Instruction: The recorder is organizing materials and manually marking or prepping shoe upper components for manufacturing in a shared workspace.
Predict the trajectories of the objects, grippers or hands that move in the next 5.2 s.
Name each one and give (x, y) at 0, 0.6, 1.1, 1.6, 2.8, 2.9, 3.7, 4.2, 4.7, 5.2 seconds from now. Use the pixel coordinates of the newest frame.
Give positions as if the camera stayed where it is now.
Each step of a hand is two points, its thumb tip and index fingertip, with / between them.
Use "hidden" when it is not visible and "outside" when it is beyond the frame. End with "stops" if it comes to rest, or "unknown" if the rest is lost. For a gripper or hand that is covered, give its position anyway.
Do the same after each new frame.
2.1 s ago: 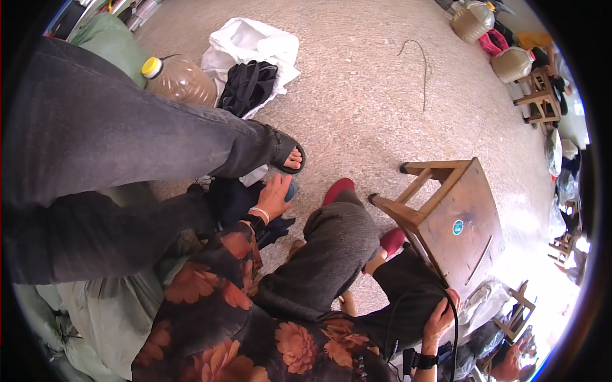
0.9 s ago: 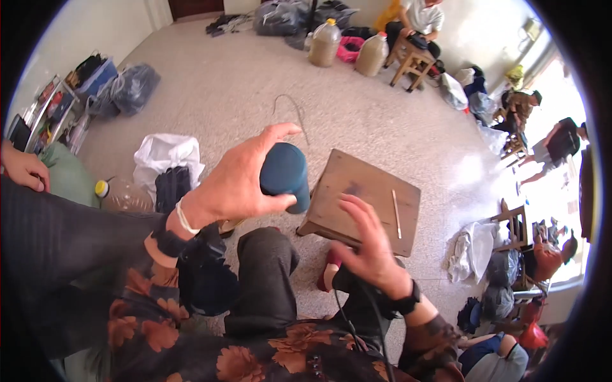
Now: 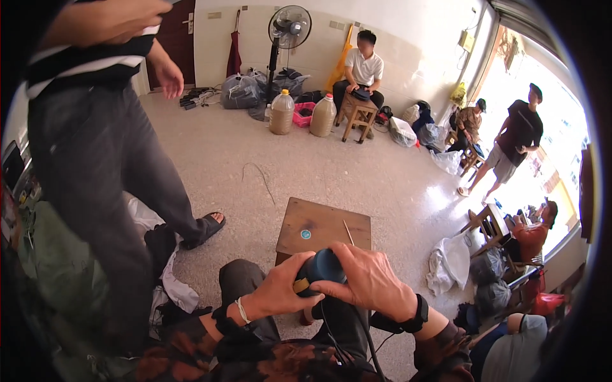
blue thermos bottle: (308, 279) (305, 299) (315, 368) (304, 287) (319, 346) (319, 317) (282, 298) (292, 265) (273, 299) (276, 298)
blue thermos lid: (328, 267) (334, 286) (371, 260) (372, 252) (433, 259) (415, 268) (315, 269) (299, 249) (282, 275) (280, 284)
left hand: (322, 296)/(317, 254) (308, 323)/(324, 279) outside/(352, 335) (347, 350)/(363, 354) (287, 370)/(337, 300) (293, 361)/(334, 275) (294, 319)/(321, 275) (307, 285)/(302, 234) (285, 318)/(312, 270) (292, 333)/(312, 269)
right hand: (319, 283)/(338, 252) (353, 306)/(318, 268) (382, 281)/(371, 222) (374, 284)/(374, 216) (445, 316)/(428, 193) (409, 329)/(418, 195) (331, 296)/(303, 241) (302, 271)/(295, 216) (294, 299)/(262, 246) (294, 315)/(259, 260)

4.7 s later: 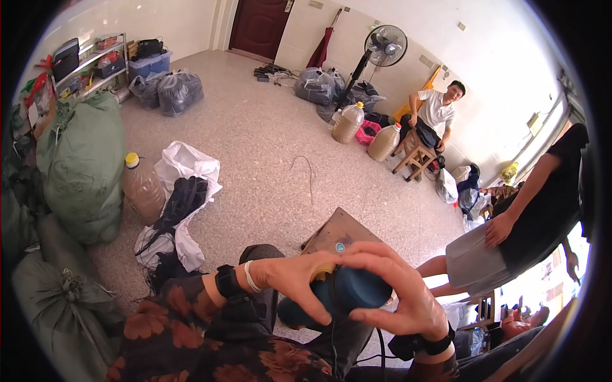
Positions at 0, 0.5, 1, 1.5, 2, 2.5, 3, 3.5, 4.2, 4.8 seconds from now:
blue thermos bottle: (311, 302) (321, 302) (314, 262) (232, 246) (143, 285) (143, 312) (146, 307) (140, 311) hidden hidden
blue thermos lid: (361, 286) (369, 296) (333, 255) (224, 231) (130, 273) (131, 312) (130, 315) (130, 317) hidden hidden
bundle of black cords: hidden hidden hidden (152, 245) (152, 245) (152, 245) (152, 245) (152, 245) (155, 248) (240, 230)
left hand: (326, 324)/(362, 288) (333, 341)/(371, 288) (322, 277)/(328, 231) (249, 257)/(224, 217) (144, 277)/(127, 268) (140, 313)/(128, 312) (148, 306)/(128, 294) (175, 267)/(169, 260) (162, 257)/(160, 257) (239, 249)/(242, 236)
right hand: (354, 311)/(351, 254) (354, 327)/(351, 267) (347, 281)/(343, 233) (268, 268)/(257, 222) (292, 298)/(279, 281) (271, 302)/(261, 285) (276, 295)/(270, 281) (311, 278)/(307, 270) (308, 278)/(302, 270) (289, 281)/(291, 237)

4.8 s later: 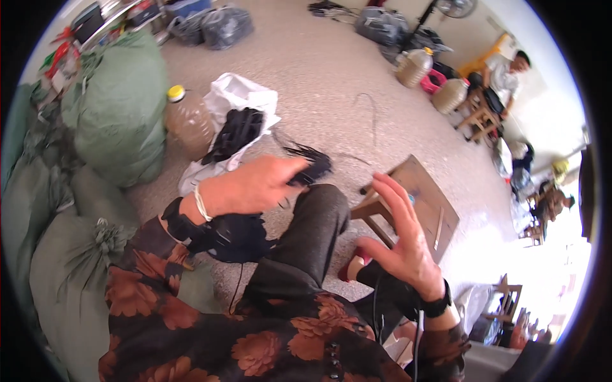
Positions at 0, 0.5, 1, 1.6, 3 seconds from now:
bundle of black cords: (308, 168) (472, 259) (424, 280) (374, 300) (361, 288)
left hand: (304, 192)/(306, 175) (476, 285)/(483, 262) (407, 270)/(412, 260) (366, 295)/(370, 291) (359, 296)/(368, 289)
right hand: (364, 239)/(377, 183) (475, 273)/(487, 249) (444, 315)/(448, 312) (407, 331)/(436, 302) outside

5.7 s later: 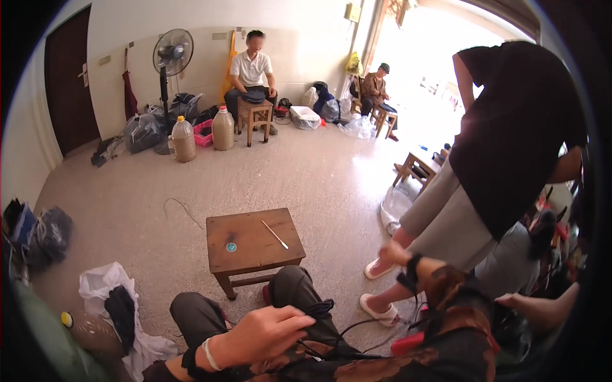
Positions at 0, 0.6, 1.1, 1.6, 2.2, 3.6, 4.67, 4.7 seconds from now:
stack of navy shoe uppers: hidden (198, 371) (198, 371) (198, 371) (201, 374) (160, 308) (212, 315) (213, 315)
left hand: (302, 336)/(312, 323) (177, 319)/(177, 313) (187, 381)/(184, 381) (207, 378)/(198, 373) (192, 364)/(191, 359) (122, 291)/(121, 276) (191, 315)/(181, 309) (190, 315)/(180, 307)
right hand: (383, 260)/(383, 260) (347, 275)/(340, 275) (300, 280)/(290, 276) (299, 285)/(292, 273) (296, 283)/(292, 272) (232, 293)/(219, 263) (221, 298)/(217, 296) (222, 298)/(218, 297)

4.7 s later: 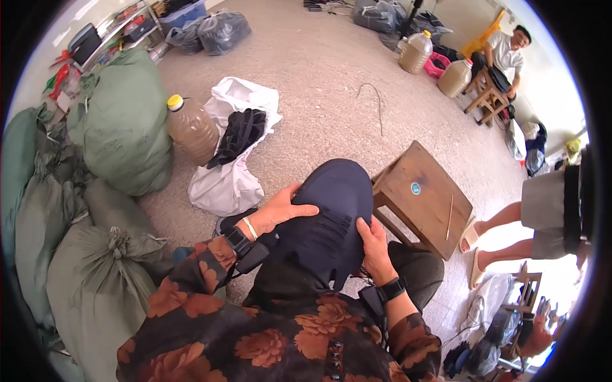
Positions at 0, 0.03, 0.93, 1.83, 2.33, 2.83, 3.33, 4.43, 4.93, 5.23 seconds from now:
stack of navy shoe uppers: (327, 220) (328, 220) (332, 232) (344, 256) (341, 258) (339, 256) (342, 248) (231, 210) (254, 184) (281, 174)
left hand: (315, 208)/(306, 189) (314, 207)/(306, 188) (310, 249)/(310, 228) (305, 266)/(320, 243) (302, 268)/(322, 243) (309, 265)/(323, 240) (300, 261)/(323, 234) (220, 209)/(224, 212) (246, 192)/(244, 190) (274, 183)/(273, 179)
right hand: (359, 219)/(353, 212) (359, 220)/(353, 212) (369, 242)/(385, 217) (366, 277)/(387, 248) (370, 278)/(383, 261) (368, 278)/(386, 256) (368, 271)/(389, 238) (432, 266)/(437, 256) (436, 264)/(440, 256) (433, 257)/(437, 251)

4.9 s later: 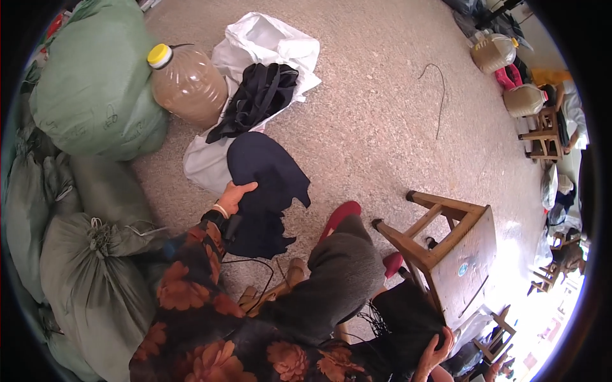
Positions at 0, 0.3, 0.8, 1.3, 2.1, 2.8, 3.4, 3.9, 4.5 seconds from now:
stack of navy shoe uppers: (268, 177) (307, 169) (335, 173) (336, 169) (329, 168) stops
left hand: (256, 183)/(255, 176) (295, 177)/(294, 167) (321, 170)/(321, 163) (310, 165)/(314, 147) (311, 211)/(311, 198) (309, 193)/(305, 196) (297, 225)/(296, 222) (252, 234)/(236, 234) (238, 238)/(245, 240)

